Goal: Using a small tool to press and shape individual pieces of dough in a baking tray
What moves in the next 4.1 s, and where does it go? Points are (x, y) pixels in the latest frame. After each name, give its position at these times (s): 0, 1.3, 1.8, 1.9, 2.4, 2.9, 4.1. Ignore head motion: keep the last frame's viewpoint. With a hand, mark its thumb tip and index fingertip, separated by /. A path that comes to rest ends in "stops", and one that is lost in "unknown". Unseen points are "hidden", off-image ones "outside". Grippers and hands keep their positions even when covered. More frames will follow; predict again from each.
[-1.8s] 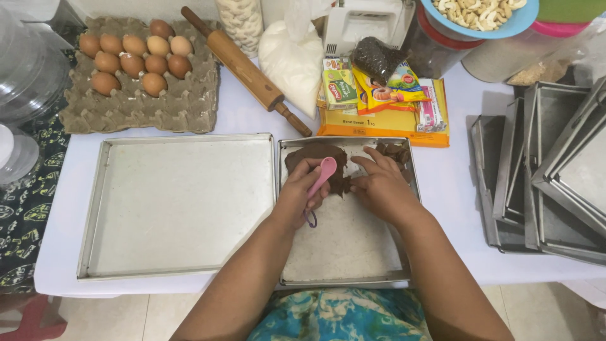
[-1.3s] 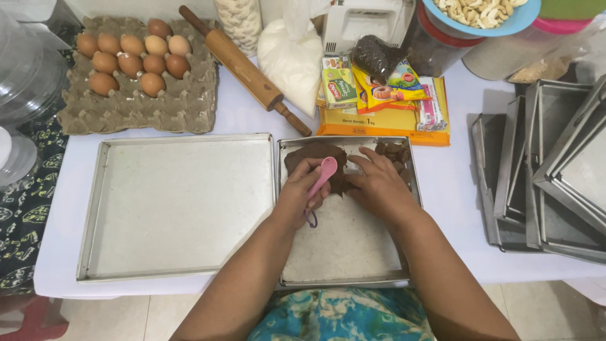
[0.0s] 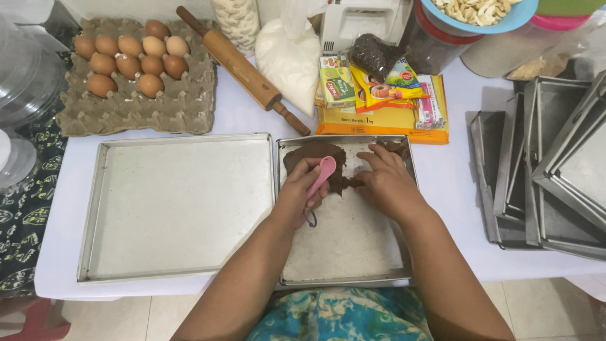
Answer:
small chocolate dough piece: (355, 182) (333, 172) (328, 169) (327, 167) (327, 164) (327, 167) (338, 174)
left hand: (318, 168)/(327, 160) (324, 171)/(333, 168) (320, 169)/(330, 165) (320, 168)/(328, 163) (319, 166)/(327, 161) (318, 169)/(326, 164) (329, 174)/(338, 168)
right hand: (363, 190)/(360, 180) (337, 177)/(335, 164) (349, 182)/(331, 169) (347, 185)/(330, 168) (350, 179)/(324, 166) (351, 177)/(329, 157) (333, 184)/(339, 159)

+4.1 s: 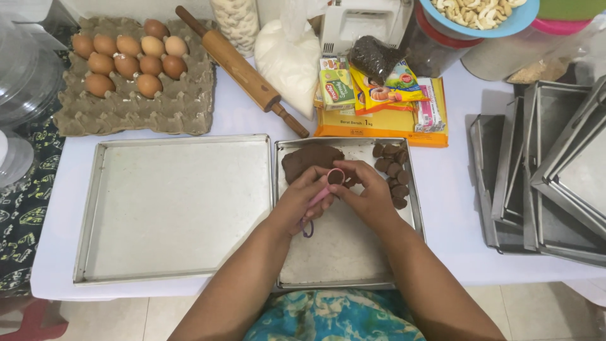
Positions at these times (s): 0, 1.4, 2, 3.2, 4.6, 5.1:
pink measuring spoon: (324, 191) (327, 195) (317, 184) (321, 191) (319, 185) (314, 180)
small chocolate dough piece: (335, 177) (339, 181) (325, 170) (332, 179) (405, 193) hidden
left hand: (326, 177)/(336, 171) (330, 182)/(335, 177) (316, 172)/(326, 168) (323, 176)/(332, 172) (319, 174)/(326, 168) (312, 171)/(321, 163)
right hand: (330, 188)/(336, 162) (333, 184)/(333, 174) (347, 171)/(346, 165) (333, 187)/(329, 175) (411, 194)/(412, 188) (373, 168)/(356, 160)

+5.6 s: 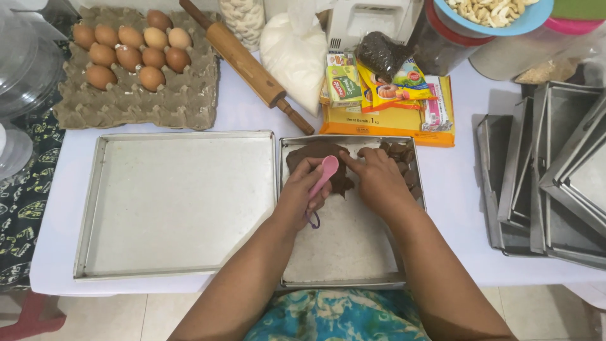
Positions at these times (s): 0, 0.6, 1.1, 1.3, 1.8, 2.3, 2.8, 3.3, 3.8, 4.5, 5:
small chocolate dough piece: hidden (357, 178) (330, 164) stops
right hand: (367, 177)/(344, 158) (368, 180)/(360, 176) (351, 188)/(329, 166) (355, 184)/(330, 171) (349, 176)/(329, 169) (360, 174)/(345, 156) (359, 176)/(352, 177) (363, 177)/(341, 156) (358, 178)/(332, 165) (362, 176)/(336, 166) (363, 174)/(349, 151)

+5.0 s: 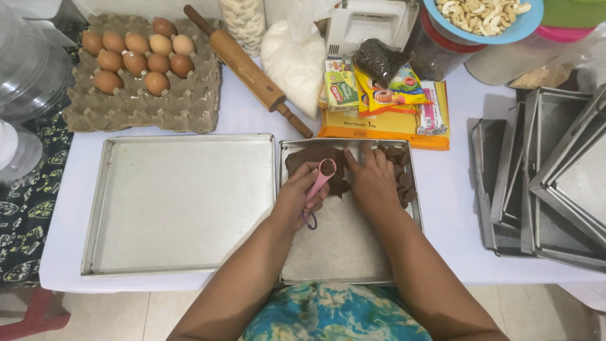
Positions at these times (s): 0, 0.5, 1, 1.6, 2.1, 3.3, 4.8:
right hand: (360, 175)/(346, 152) (360, 180)/(347, 168) (355, 181)/(354, 181) (343, 177)/(323, 159) (351, 173)/(330, 150) (348, 182)/(326, 163) (351, 180)/(327, 163)

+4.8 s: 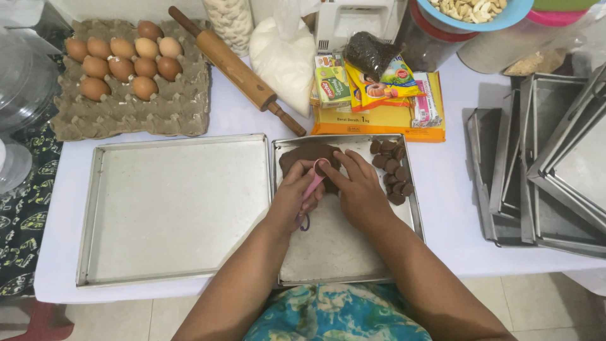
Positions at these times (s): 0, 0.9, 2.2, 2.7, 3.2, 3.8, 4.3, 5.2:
small chocolate dough piece: (321, 167) (397, 183) hidden hidden hidden (401, 209) stops
small chocolate dough piece: hidden hidden hidden (341, 162) (346, 167) (319, 163) stops
right hand: (346, 180)/(320, 165) (391, 179)/(389, 171) (354, 161)/(330, 150) (353, 171)/(340, 164) (352, 177)/(348, 172) (339, 179)/(319, 171) (343, 174)/(316, 165) (351, 176)/(350, 172)

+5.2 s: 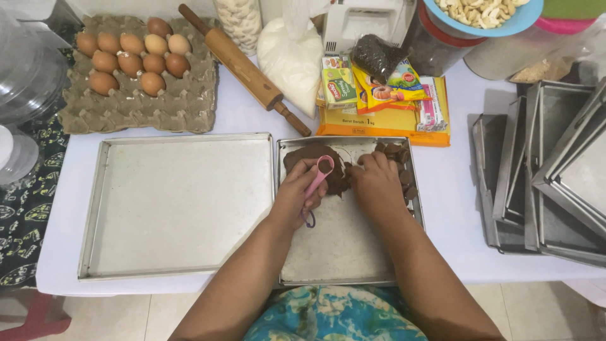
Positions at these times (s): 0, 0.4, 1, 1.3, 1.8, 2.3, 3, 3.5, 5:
right hand: (355, 178)/(353, 174) (344, 173)/(336, 160) (348, 178)/(323, 168) (348, 180)/(319, 165) (346, 180)/(321, 166) (345, 185)/(325, 157) (348, 181)/(325, 157) (349, 180)/(319, 166) (347, 182)/(321, 164)

